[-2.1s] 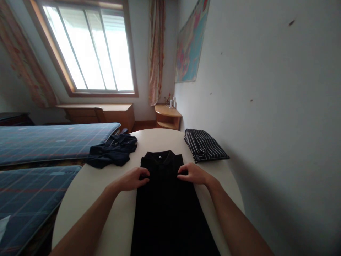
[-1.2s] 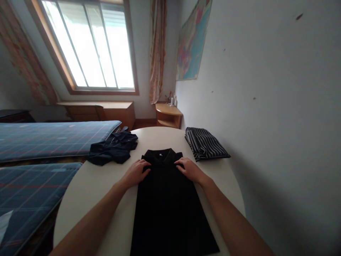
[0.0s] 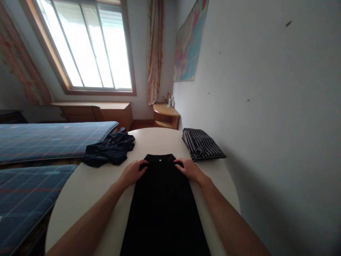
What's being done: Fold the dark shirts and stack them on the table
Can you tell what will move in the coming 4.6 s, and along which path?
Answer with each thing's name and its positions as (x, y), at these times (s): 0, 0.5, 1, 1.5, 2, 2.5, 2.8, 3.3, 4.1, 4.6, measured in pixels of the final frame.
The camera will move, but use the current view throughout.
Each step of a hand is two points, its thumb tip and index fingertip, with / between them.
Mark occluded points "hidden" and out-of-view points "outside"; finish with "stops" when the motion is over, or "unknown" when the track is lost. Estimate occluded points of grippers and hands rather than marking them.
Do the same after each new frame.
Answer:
black polo shirt: (163, 203) (162, 204) (162, 203) (161, 202) (162, 199) (162, 196) (163, 196) (163, 193) (157, 184) (159, 168)
left hand: (146, 167)/(148, 164) (146, 169)/(148, 167) (145, 162)/(147, 159) (144, 159)/(143, 152) (143, 159)/(143, 154) (142, 157)/(142, 152) (143, 157)/(143, 150) (183, 228)/(189, 200) (177, 226)/(177, 216) (154, 188)/(160, 184)
right hand: (176, 165)/(173, 163) (179, 170)/(175, 167) (177, 163)/(173, 158) (178, 158)/(177, 153) (178, 157)/(176, 152) (178, 156)/(176, 150) (175, 156)/(173, 152) (170, 164)/(169, 158) (181, 161)/(185, 159) (184, 162)/(187, 160)

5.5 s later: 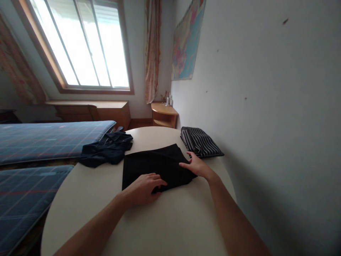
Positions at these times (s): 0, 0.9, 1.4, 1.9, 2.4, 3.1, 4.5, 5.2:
black polo shirt: (158, 167) (157, 168) (158, 168) (155, 177) (154, 177) (154, 178) (154, 177) (160, 173)
left hand: (158, 192)/(168, 187) (159, 191)/(165, 191) (162, 184)/(165, 174) (155, 175)/(153, 178) (160, 184)/(164, 170) (160, 185)/(163, 168) (169, 190)/(171, 172) (169, 190)/(167, 174)
right hand: (180, 163)/(187, 152) (182, 163)/(187, 159) (180, 160)/(182, 154) (182, 162)/(183, 165) (178, 154)/(179, 153) (164, 164)/(164, 156) (179, 167)/(183, 162) (183, 161)/(181, 155)

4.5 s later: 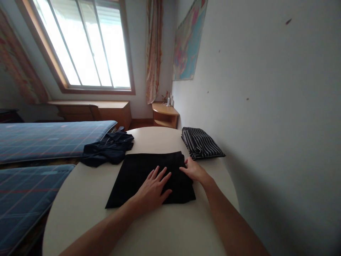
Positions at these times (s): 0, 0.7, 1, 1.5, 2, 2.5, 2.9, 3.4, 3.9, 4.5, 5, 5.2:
black polo shirt: (155, 177) (161, 174) (162, 174) (163, 175) (161, 173) (162, 174) (162, 173) (155, 173) (143, 177) (143, 178) (145, 178) (146, 177)
left hand: (170, 190)/(172, 173) (170, 191)/(168, 175) (167, 181)/(165, 166) (169, 165)/(163, 155) (174, 197)/(171, 178) (151, 175)/(155, 168) (158, 182)/(163, 170) (136, 159)/(137, 158) (127, 151)/(131, 159) (134, 160)/(132, 153) (133, 161)/(136, 155) (133, 161)/(136, 154)
right hand: (180, 168)/(184, 163) (184, 162)/(182, 156) (184, 163)/(183, 156) (184, 163)/(182, 157) (185, 162)/(183, 156) (186, 160)/(183, 153) (182, 152)/(179, 145) (167, 145)/(162, 141) (131, 164)/(131, 161) (131, 189)/(131, 173) (130, 215)/(130, 182) (133, 203)/(131, 182)

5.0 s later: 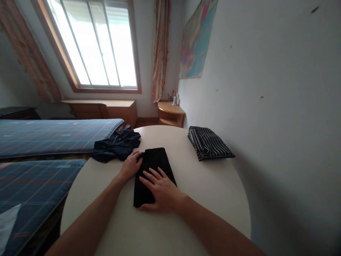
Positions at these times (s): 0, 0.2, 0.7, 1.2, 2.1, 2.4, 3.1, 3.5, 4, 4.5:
black polo shirt: (153, 175) (154, 174) (157, 177) (162, 192) (163, 195) (162, 194) (163, 194) (160, 178) (167, 176) (168, 175)
left hand: (141, 158)/(144, 152) (142, 158)/(144, 151) (156, 168)/(152, 154) (157, 164)/(157, 161) (157, 168)/(160, 164) (155, 168)/(158, 163) (158, 171)/(150, 175) (151, 163)/(145, 167) (155, 166)/(151, 169) (154, 166)/(156, 156)
right hand: (140, 209)/(139, 178) (143, 198)/(140, 178) (161, 172)/(162, 165) (176, 160)/(178, 163) (174, 156)/(174, 156) (173, 156)/(171, 155) (179, 163)/(185, 164) (181, 162)/(187, 161) (176, 163)/(183, 168) (176, 161)/(182, 158)

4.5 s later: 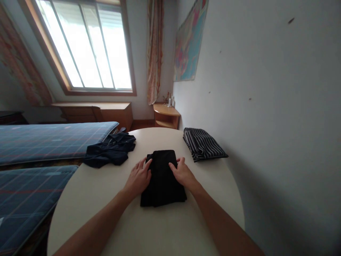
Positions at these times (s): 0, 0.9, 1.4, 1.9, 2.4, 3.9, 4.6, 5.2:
black polo shirt: (163, 178) (184, 146) (200, 133) (202, 136) (205, 139) stops
navy collared shirt: (111, 149) (111, 149) (111, 149) (111, 149) (111, 149) (162, 180) (162, 183) (160, 181)
left hand: (149, 170)/(151, 159) (153, 171)/(153, 162) (153, 171)/(153, 162) (153, 171)/(153, 163) (130, 160)/(127, 152) (147, 173)/(148, 173) (150, 178)/(149, 161) (143, 159)/(144, 155)
right hand: (171, 163)/(177, 160) (184, 137)/(178, 133) (204, 126)/(204, 122) unknown

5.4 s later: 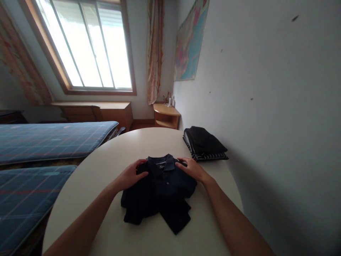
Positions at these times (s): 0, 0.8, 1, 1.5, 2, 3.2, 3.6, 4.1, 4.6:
navy collared shirt: (159, 190) (159, 189) (158, 188) (156, 181) (162, 180) (160, 177) (159, 172) stops
left hand: (146, 172)/(148, 162) (143, 169)/(142, 155) (139, 182)/(140, 159) (124, 156)/(123, 151) (146, 182)/(145, 162) (141, 173)/(139, 159) (138, 159)/(134, 149) (144, 169)/(148, 167) (134, 162)/(132, 163)
right hand: (176, 163)/(176, 158) (178, 157)/(174, 151) (175, 167)/(173, 156) (172, 175)/(172, 164) (188, 155)/(185, 151) (164, 185)/(161, 165) (166, 171)/(167, 161) (169, 165)/(171, 160) (176, 163)/(168, 158)

